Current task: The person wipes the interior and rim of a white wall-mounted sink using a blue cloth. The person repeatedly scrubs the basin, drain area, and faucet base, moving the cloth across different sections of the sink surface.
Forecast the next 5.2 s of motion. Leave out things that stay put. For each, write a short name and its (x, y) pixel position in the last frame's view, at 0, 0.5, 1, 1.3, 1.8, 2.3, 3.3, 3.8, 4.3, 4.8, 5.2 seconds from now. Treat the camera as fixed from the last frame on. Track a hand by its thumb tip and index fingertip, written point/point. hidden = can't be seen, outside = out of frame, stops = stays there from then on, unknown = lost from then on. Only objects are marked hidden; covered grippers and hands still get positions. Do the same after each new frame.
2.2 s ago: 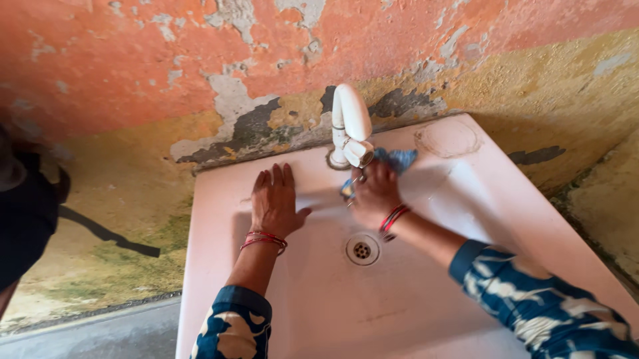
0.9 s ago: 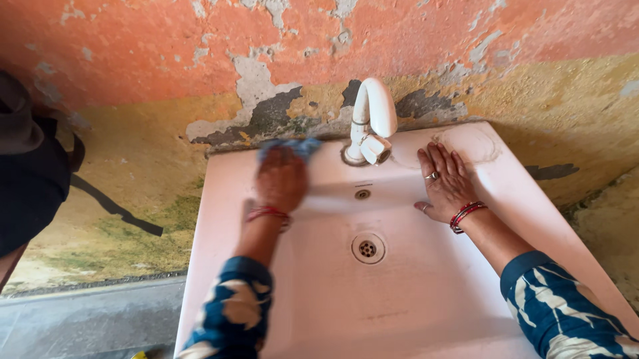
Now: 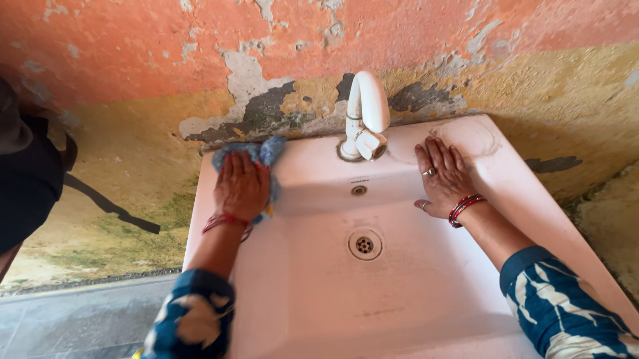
blue cloth: (252, 162) (255, 302) (297, 243) (352, 247) (312, 273) (314, 221) (421, 204) (312, 217) (448, 194) (488, 220) (452, 121)
left hand: (261, 168)/(244, 154) (253, 315)/(250, 282) (310, 258)/(290, 225) (368, 263)/(344, 229) (324, 287)/(300, 259) (306, 235)/(305, 227) (292, 186)/(294, 193) (293, 190)/(290, 192) (295, 190)/(288, 191) (286, 187)/(287, 195) (288, 188)/(289, 193)
right hand: (417, 205)/(421, 146) (416, 202)/(419, 145) (415, 202)/(419, 145) (415, 202)/(418, 147) (410, 208)/(419, 149) (327, 251)/(307, 213) (435, 219)/(427, 200) (323, 236)/(322, 231) (462, 224)/(461, 222) (497, 238)/(486, 222) (436, 135)/(445, 125)

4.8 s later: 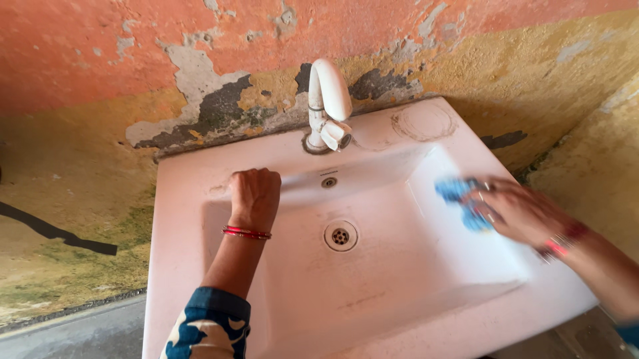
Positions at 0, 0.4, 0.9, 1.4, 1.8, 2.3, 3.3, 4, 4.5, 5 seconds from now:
blue cloth: (465, 199) (422, 107) (478, 120) (487, 272) (289, 354) (356, 300) (303, 186) (356, 146) (459, 114) (550, 251)
left hand: (264, 187)/(266, 195) (266, 187)/(268, 193) (267, 184)/(268, 190) (271, 190)/(264, 188) (262, 174)/(263, 176) (266, 178)/(268, 180) (274, 186)/(265, 181) (271, 179)/(269, 181) (273, 181)/(266, 180) (275, 187)/(258, 182)
right hand: (476, 215)/(464, 202) (409, 121)/(416, 111) (453, 132)/(478, 121) (495, 286)/(472, 261) (304, 340)/(299, 330) (357, 316)/(335, 310) (315, 198)/(297, 183) (363, 152)/(351, 135) (431, 142)/(451, 109) (526, 289)/(524, 231)

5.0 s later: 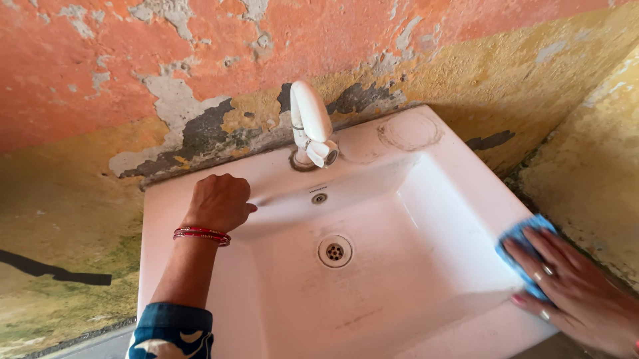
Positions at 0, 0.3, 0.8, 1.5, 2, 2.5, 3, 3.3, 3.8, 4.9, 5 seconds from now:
blue cloth: (527, 249) (430, 149) (321, 185) (415, 214) (338, 168) (223, 204) (250, 320) (308, 330) (515, 283) (294, 187) (285, 189)
left hand: (253, 208)/(236, 205) (246, 203)/(237, 203) (241, 200)/(240, 203) (238, 202)/(240, 206) (244, 200)/(236, 207) (180, 163)/(167, 163) (259, 203)/(227, 200) (268, 222)/(220, 179) (252, 217)/(220, 192) (246, 188)/(218, 186) (238, 181)/(216, 176)
right hand: (509, 289)/(501, 231) (426, 206)/(419, 144) (316, 209)/(292, 181) (414, 223)/(409, 202) (332, 190)/(320, 166) (192, 223)/(187, 203) (204, 358)/(190, 346) outside (477, 316)/(460, 297) (303, 222)/(293, 175) (292, 217)/(277, 177)

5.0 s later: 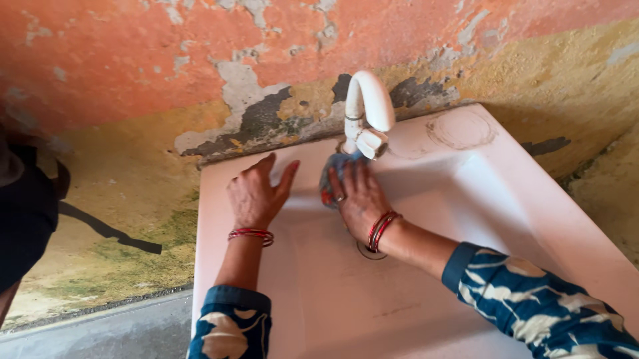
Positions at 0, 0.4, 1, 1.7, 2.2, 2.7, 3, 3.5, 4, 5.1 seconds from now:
blue cloth: (337, 177) (281, 192) (351, 198) (265, 230) (281, 350) outside outside (526, 323) (435, 171) (541, 239)
left hand: (298, 165)/(275, 158) (313, 175)/(287, 138) (359, 184)/(340, 153) (265, 221)/(226, 194) outside/(246, 313) outside/(376, 334) (564, 350)/(540, 327) (486, 283)/(459, 273) (308, 179)/(301, 165) (296, 185)/(294, 165)
right hand: (341, 206)/(332, 165) (272, 199)/(264, 168) (406, 198)/(405, 142) (416, 202)/(409, 147) (416, 203)/(406, 146) (423, 246)/(403, 195) (524, 319)/(493, 253) (518, 300)/(501, 288) (441, 173)/(436, 146) (515, 261)/(543, 199)

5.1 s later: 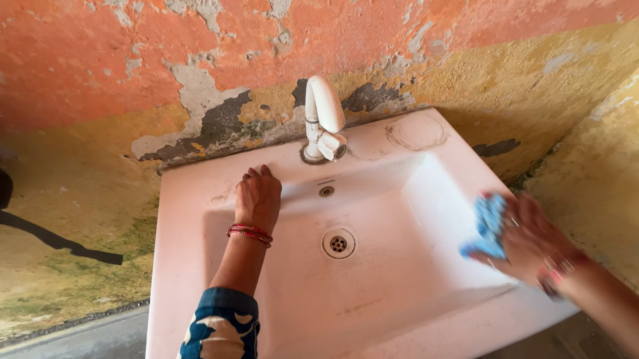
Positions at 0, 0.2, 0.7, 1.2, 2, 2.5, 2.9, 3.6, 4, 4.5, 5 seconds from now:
blue cloth: (488, 227) (489, 229) (365, 170) (262, 212) (396, 185) (381, 206) (286, 234) (383, 207) (287, 277) (470, 270) (427, 139)
left hand: (262, 190)/(259, 170) (263, 186)/(259, 173) (273, 202)/(263, 174) (242, 171)/(228, 169) (324, 211)/(326, 194) (287, 201)/(268, 196) (280, 197)/(269, 194) (269, 189)/(272, 194) stops
right hand: (466, 250)/(488, 191) (471, 254)/(499, 199) (363, 185)/(360, 162) (255, 219)/(232, 197) (386, 185)/(373, 180) (382, 219)/(373, 212) (261, 273)/(254, 255) (377, 233)/(382, 229) (274, 300)/(277, 281) (475, 291)/(472, 287) (412, 175)/(426, 125)

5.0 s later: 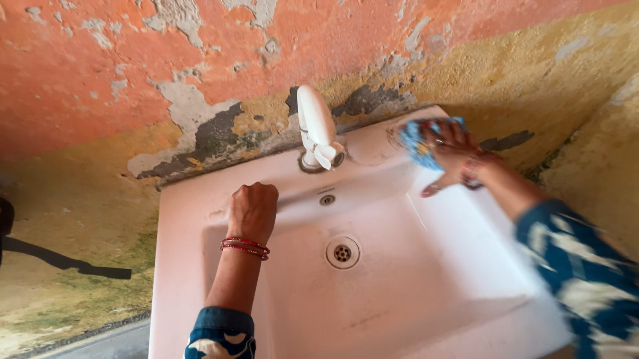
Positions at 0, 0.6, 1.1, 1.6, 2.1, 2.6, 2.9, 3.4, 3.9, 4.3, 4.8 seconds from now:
blue cloth: (427, 142) (427, 120) (523, 270) (405, 133) (273, 192) (261, 188) (287, 185) (209, 201) (215, 351) (209, 256) (313, 183)
left hand: (263, 201)/(265, 206) (267, 206)/(265, 205) (265, 204)/(266, 208) (273, 207)/(270, 207) (251, 192)/(241, 178) (266, 193)/(250, 181) (294, 183)/(280, 165) (213, 206)/(202, 188) outside/(217, 318) (220, 270)/(203, 233) (335, 194)/(299, 168)
right hand: (414, 180)/(425, 127) (421, 133)/(435, 110) (520, 304)/(510, 250) (380, 159)/(396, 125) (266, 211)/(268, 177) (300, 251)/(282, 206) (379, 211)/(381, 150) (392, 217)/(387, 152) stops

